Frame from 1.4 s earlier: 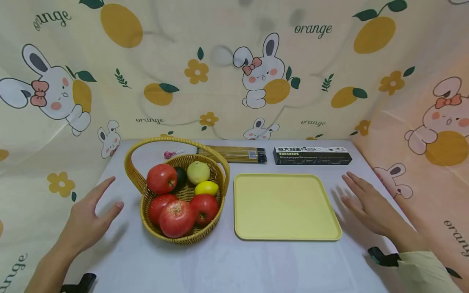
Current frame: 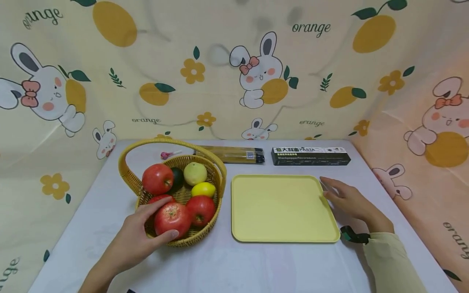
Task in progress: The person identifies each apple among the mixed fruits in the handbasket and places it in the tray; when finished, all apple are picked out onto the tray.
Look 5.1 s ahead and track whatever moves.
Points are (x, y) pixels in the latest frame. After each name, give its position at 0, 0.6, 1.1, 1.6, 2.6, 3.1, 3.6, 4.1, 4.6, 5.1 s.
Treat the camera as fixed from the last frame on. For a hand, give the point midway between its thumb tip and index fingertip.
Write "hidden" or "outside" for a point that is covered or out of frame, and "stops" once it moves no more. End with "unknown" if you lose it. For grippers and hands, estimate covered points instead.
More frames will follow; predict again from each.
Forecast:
red apple with pale patch: (173, 221) (173, 215) (204, 203) (260, 201) (313, 174) (301, 180) (298, 183) stops
left hand: (182, 214) (185, 211) (216, 202) (272, 198) (323, 172) (310, 176) (305, 179) (302, 179) (306, 176) (288, 210)

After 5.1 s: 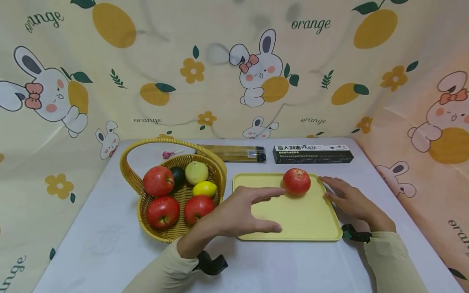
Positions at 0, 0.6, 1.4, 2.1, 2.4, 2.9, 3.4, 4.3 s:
red apple: (199, 210) (199, 210) (201, 211) (198, 200) (210, 202) (249, 194) (275, 181) (274, 177)
left hand: (288, 209) (202, 216) (207, 212) (204, 200) (216, 200) (254, 192) (281, 179) (279, 172)

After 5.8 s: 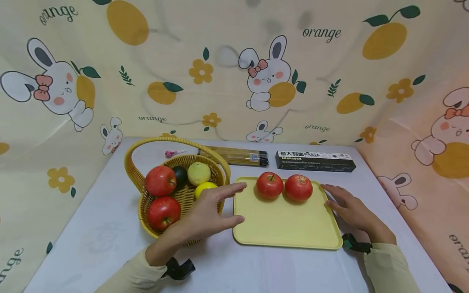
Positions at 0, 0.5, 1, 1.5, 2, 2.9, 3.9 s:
red apple: (164, 213) (164, 213) (164, 213) (192, 219) (200, 215) (226, 204) (304, 220)
left hand: (250, 202) (181, 215) (168, 215) (191, 218) (203, 215) (228, 202) (308, 217)

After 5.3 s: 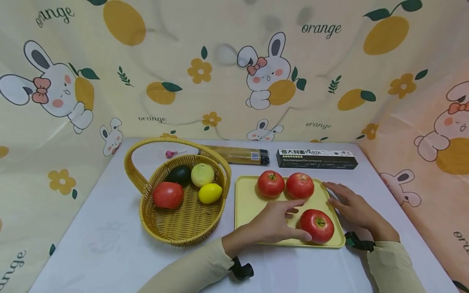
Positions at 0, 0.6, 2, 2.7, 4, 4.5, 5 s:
red apple: (169, 195) (169, 195) (171, 196) (174, 198) (208, 201) (244, 217) (272, 225)
left hand: (313, 219) (253, 217) (181, 194) (185, 197) (217, 200) (252, 216) (281, 224)

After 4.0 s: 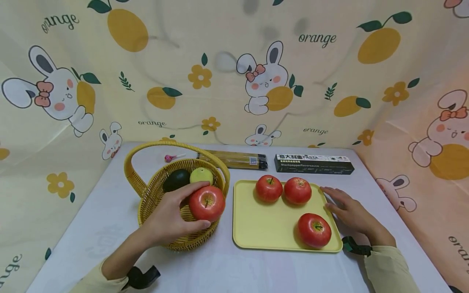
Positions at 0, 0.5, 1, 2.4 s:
red apple: (207, 203) (242, 220) (270, 228) (270, 223)
left hand: (216, 203) (250, 219) (279, 227) (268, 223)

